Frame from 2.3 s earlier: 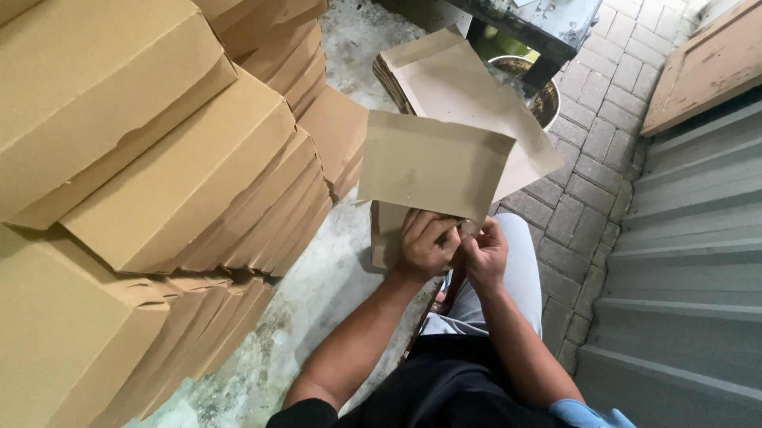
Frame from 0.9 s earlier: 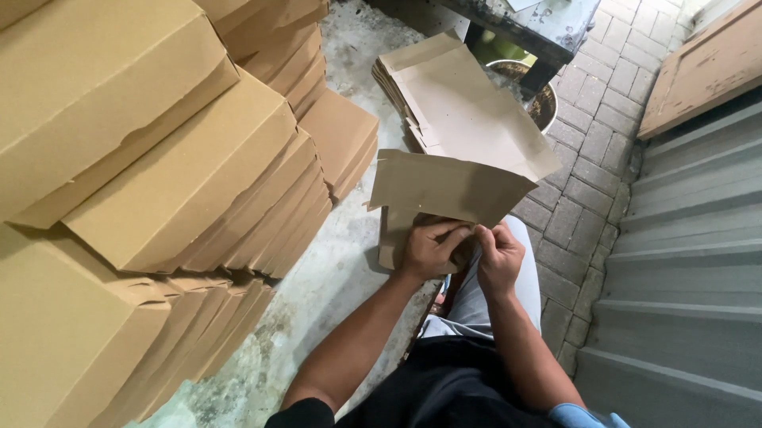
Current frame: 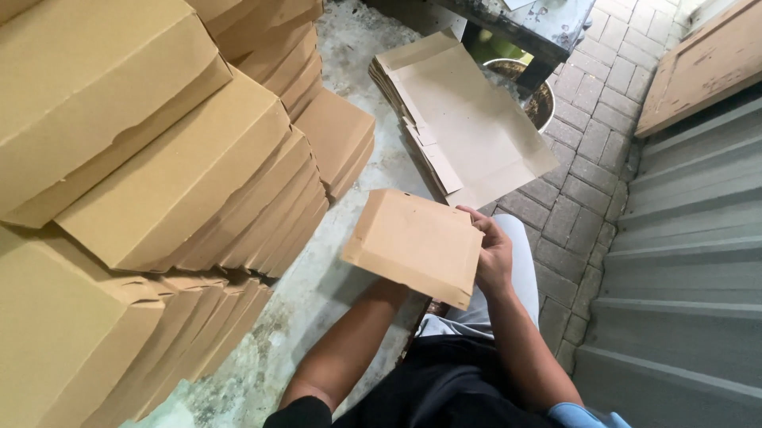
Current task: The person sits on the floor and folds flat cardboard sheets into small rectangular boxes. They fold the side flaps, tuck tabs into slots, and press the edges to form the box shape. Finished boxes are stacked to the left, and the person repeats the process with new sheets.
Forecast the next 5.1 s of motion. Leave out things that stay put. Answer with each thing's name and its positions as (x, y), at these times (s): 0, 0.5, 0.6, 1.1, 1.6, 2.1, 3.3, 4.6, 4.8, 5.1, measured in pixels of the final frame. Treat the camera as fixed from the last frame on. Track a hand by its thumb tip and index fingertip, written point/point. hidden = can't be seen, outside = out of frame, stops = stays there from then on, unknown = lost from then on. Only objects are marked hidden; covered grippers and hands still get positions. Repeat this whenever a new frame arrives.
brown cardboard box with hinged lid: (414, 244) (476, 201) (477, 205) (486, 199) (522, 242) (523, 239) (496, 267) (468, 226) (463, 227) (469, 222)
left hand: (457, 219)/(467, 218) (448, 237)/(453, 229) (430, 221)/(434, 214) (447, 221)/(429, 184) (473, 253)/(460, 231) (460, 228)/(457, 222) (458, 229)/(454, 228) (425, 203)/(430, 185) (437, 209)/(443, 192) (432, 209)/(410, 180)
right hand: (459, 233)/(469, 234) (508, 209)/(489, 215) (507, 209)/(498, 214) (526, 201)/(530, 197) (457, 237)/(465, 221) (460, 238)/(467, 224) (458, 256)/(463, 244) (524, 217)/(499, 201) (508, 222)/(500, 212) (509, 218)/(509, 210)

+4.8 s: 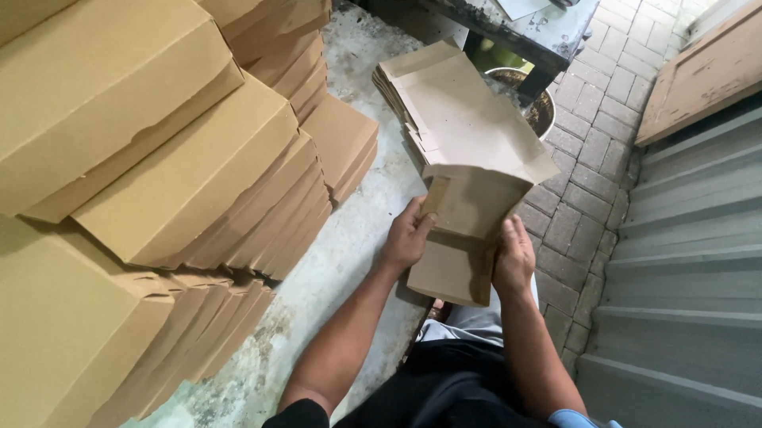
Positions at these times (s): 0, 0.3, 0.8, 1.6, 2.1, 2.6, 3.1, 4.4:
brown cardboard box with hinged lid: (464, 232) (470, 227) (418, 241) (406, 259) (423, 235) (414, 196) (422, 194) (436, 197)
left hand: (439, 214)/(445, 197) (434, 213)/(413, 185) (527, 286)/(484, 271) (466, 280)/(467, 286) (507, 255)/(505, 259) (507, 217)/(504, 212) (519, 211)/(525, 208) (509, 213)/(485, 221)
right hand: (509, 227)/(502, 217) (510, 223)/(510, 216) (491, 274)/(476, 238) (469, 278)/(471, 275) (503, 239)/(505, 238) (502, 210)/(503, 213) (517, 221)/(506, 214) (503, 233)/(513, 211)

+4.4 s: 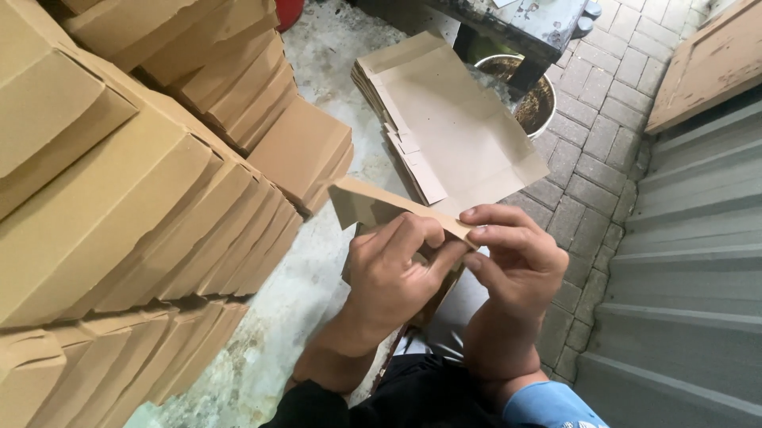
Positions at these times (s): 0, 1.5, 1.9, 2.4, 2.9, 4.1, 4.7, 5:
brown cardboard box with hinged lid: (387, 216) (462, 197) (476, 209) (474, 204) (472, 201) (466, 204) (445, 158) (440, 126)
left hand: (467, 235)/(438, 246) (455, 227)/(453, 227) (463, 233)/(459, 233) (464, 234)/(464, 238) (469, 246)/(477, 244) (436, 239)/(461, 216) (356, 200)/(342, 176) (336, 195)/(319, 171)
right hand: (463, 255)/(474, 230) (466, 232)/(473, 221) (470, 237)/(475, 221) (469, 238)/(468, 221) (480, 233)/(475, 221) (433, 226)/(447, 214) (540, 184)/(563, 167) (512, 190)/(549, 137)

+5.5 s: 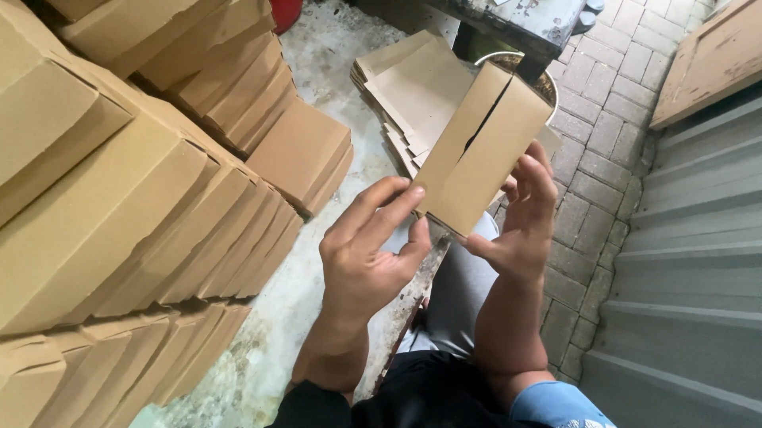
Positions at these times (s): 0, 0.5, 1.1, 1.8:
brown cardboard box with hinged lid: (482, 149) (490, 165) (485, 178) (497, 171)
left hand: (419, 214)/(421, 190) (424, 217)/(420, 197) (410, 215)/(406, 195) (459, 233)/(463, 220)
right hand: (452, 235)/(529, 154) (440, 262)/(542, 191) (458, 218)/(532, 185) (431, 230)/(531, 174)

